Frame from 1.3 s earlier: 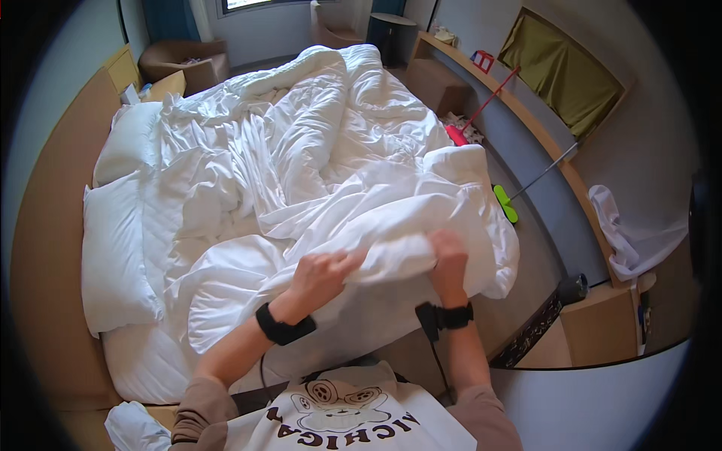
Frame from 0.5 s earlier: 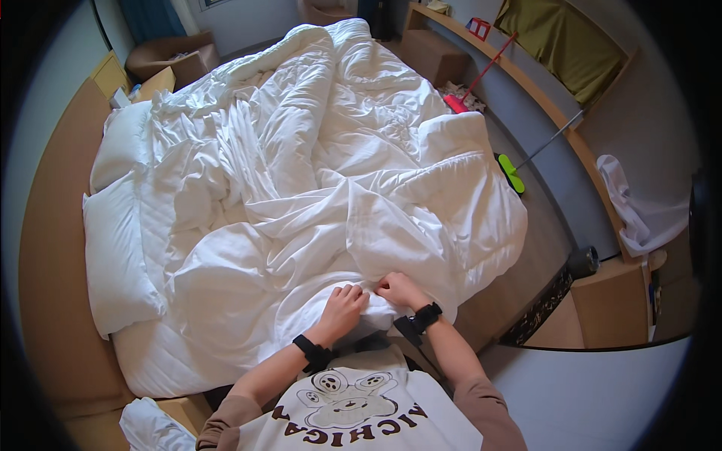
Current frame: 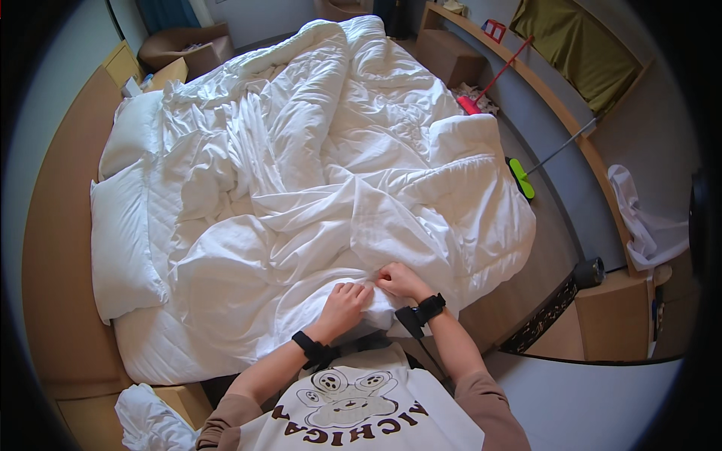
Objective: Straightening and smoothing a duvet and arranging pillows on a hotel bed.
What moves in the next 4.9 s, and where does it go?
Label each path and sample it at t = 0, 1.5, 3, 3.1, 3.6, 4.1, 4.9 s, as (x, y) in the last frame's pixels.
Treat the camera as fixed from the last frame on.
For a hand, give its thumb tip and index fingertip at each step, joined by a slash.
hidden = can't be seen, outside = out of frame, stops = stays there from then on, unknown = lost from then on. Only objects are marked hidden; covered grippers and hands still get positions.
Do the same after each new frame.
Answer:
white duvet cover: (291, 214) (283, 210) (257, 215) (252, 217) (227, 220) (230, 224) (204, 232)
left hand: (361, 311)/(370, 292) (349, 296)/(345, 288) (291, 309)/(295, 301) (295, 309)/(297, 299) (199, 291)/(202, 288) (266, 315)/(264, 305) (178, 305)/(178, 294)
right hand: (377, 283)/(381, 280) (362, 280)/(363, 274) (343, 306)/(338, 293) (321, 307)/(314, 295) (311, 288)/(302, 281) (329, 295)/(322, 280) (270, 296)/(263, 287)

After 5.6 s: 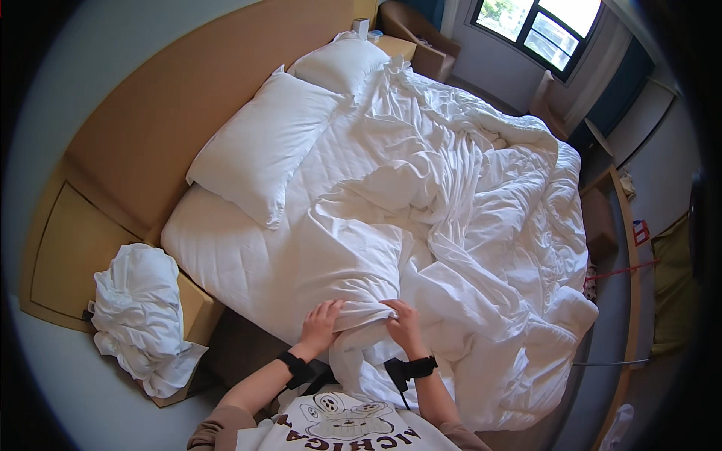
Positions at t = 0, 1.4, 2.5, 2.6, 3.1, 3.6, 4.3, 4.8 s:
white duvet cover: (417, 231) (361, 201) (396, 201) (396, 200) (397, 198) (406, 203) (398, 193) (399, 193)
left hand: (339, 324)/(341, 308) (253, 224)/(245, 221) (322, 262)/(318, 259) (324, 262)/(319, 257) (323, 244)/(319, 236) (324, 254)/(322, 250) (315, 271)/(310, 269) (320, 280)/(316, 277)
right hand: (389, 315)/(382, 303) (277, 261)/(280, 262) (352, 240)/(355, 246) (346, 237)/(349, 241) (353, 228)/(356, 232) (366, 253)/(367, 258) (398, 219)/(398, 229) (342, 247)/(354, 260)

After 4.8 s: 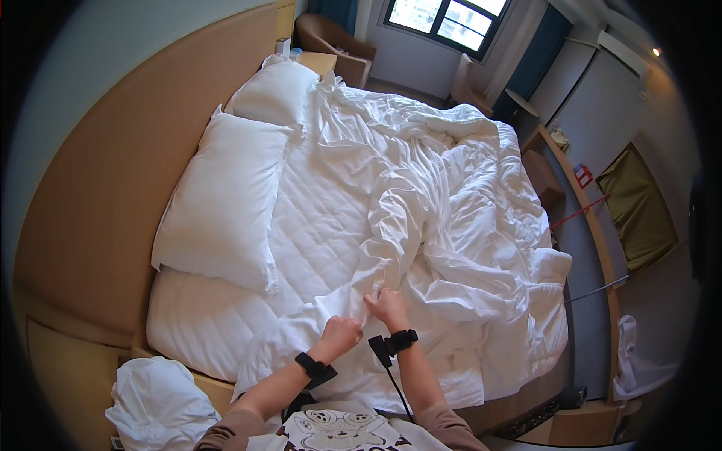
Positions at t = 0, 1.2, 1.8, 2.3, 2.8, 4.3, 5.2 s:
white duvet cover: (406, 225) (413, 206) (415, 205) (410, 202) (405, 205) (406, 208) (403, 201)
left hand: (361, 332)/(354, 330) (358, 279)/(351, 278) (387, 303)/(379, 304) (389, 306)/(380, 306) (394, 309)/(385, 310) (385, 244)/(379, 243) (393, 243)/(391, 237)
right hand: (367, 293)/(380, 299) (401, 261)/(398, 271) (394, 243)/(401, 249) (407, 231)/(408, 237) (394, 271)/(407, 272) (388, 257)/(386, 261) (419, 228)/(417, 236)

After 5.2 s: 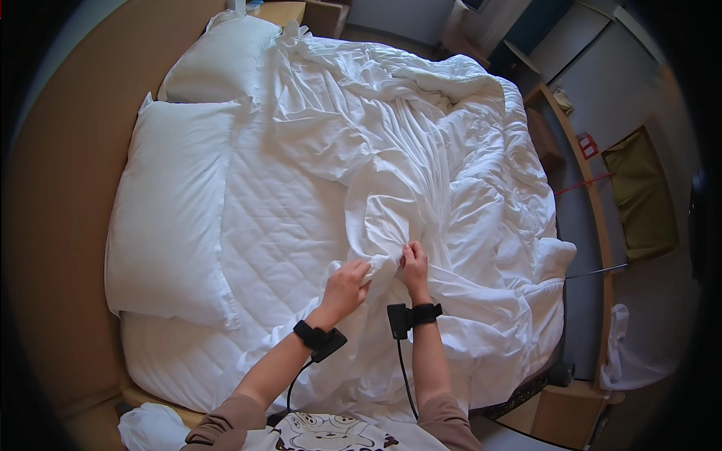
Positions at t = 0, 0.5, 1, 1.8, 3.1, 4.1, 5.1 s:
white duvet cover: (384, 212) (383, 213) (385, 201) (385, 203) (338, 196) (339, 229) (163, 241)
left hand: (369, 282)/(366, 273) (371, 287)/(371, 274) (381, 252)/(372, 255) (379, 245)/(370, 247) (195, 225)/(194, 223) (132, 331)/(123, 324) (542, 376)/(538, 372)
right hand: (405, 245)/(403, 254) (400, 255)/(408, 259) (375, 287)/(389, 259) (372, 288)/(380, 266) (315, 213)/(318, 208) (253, 369)/(252, 347) (533, 389)/(530, 386)

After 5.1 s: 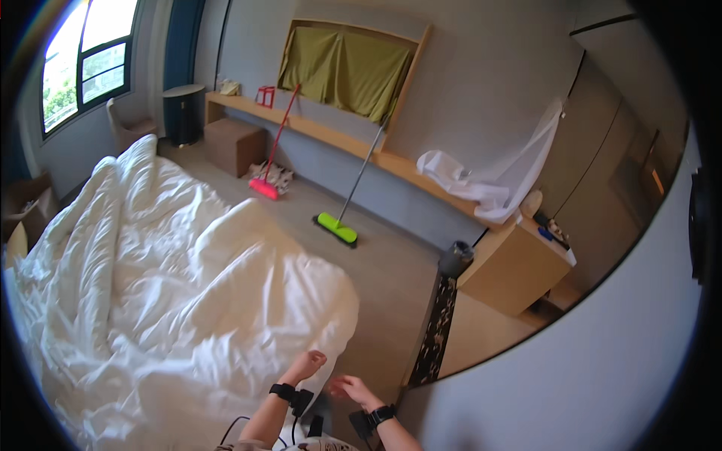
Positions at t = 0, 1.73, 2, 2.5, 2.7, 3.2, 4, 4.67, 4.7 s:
left hand: (325, 359)/(322, 358) (259, 146)/(258, 150) (233, 135)/(233, 139) (188, 122)/(189, 125) (171, 126)/(172, 128) (129, 141)/(130, 143) (70, 172)/(71, 175) (57, 219)/(57, 224) (57, 221)/(57, 226)
right hand: (335, 379)/(330, 379) (264, 148)/(262, 152) (238, 134)/(236, 137) (198, 126)/(197, 129) (182, 130)/(180, 133) (137, 141)/(137, 143) (70, 173)/(70, 176) (49, 220)/(50, 226) (49, 225)/(51, 231)

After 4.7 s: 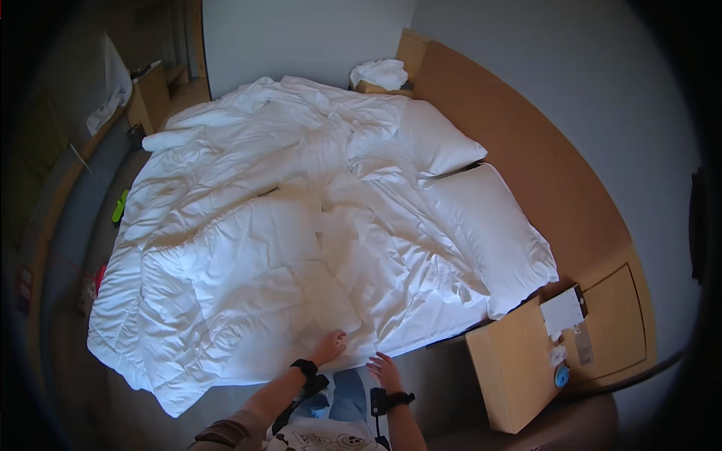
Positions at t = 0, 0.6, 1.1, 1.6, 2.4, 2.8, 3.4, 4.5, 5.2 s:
white duvet cover: (372, 203) (372, 203) (345, 182) (345, 178) (347, 187) (344, 191) (341, 168) stops
white quilted duvet: (226, 248) (215, 243) (216, 241) (205, 241) (205, 241) (205, 241) (205, 241) (213, 205) (219, 205)
left hand: (343, 347)/(345, 336) (318, 329)/(318, 324) (251, 338)/(249, 340) (347, 295)/(336, 293) (342, 287)/(335, 297) (359, 322)/(349, 333) (296, 236)/(292, 234) (270, 160)/(265, 148) (265, 176)/(251, 160)
right hand: (378, 361)/(377, 354) (337, 316)/(337, 317) (346, 285)/(350, 285) (358, 359)/(355, 356) (377, 359)/(369, 359) (365, 306)/(364, 300) (359, 305)/(367, 302) (290, 158)/(303, 148) (319, 259)/(325, 257)

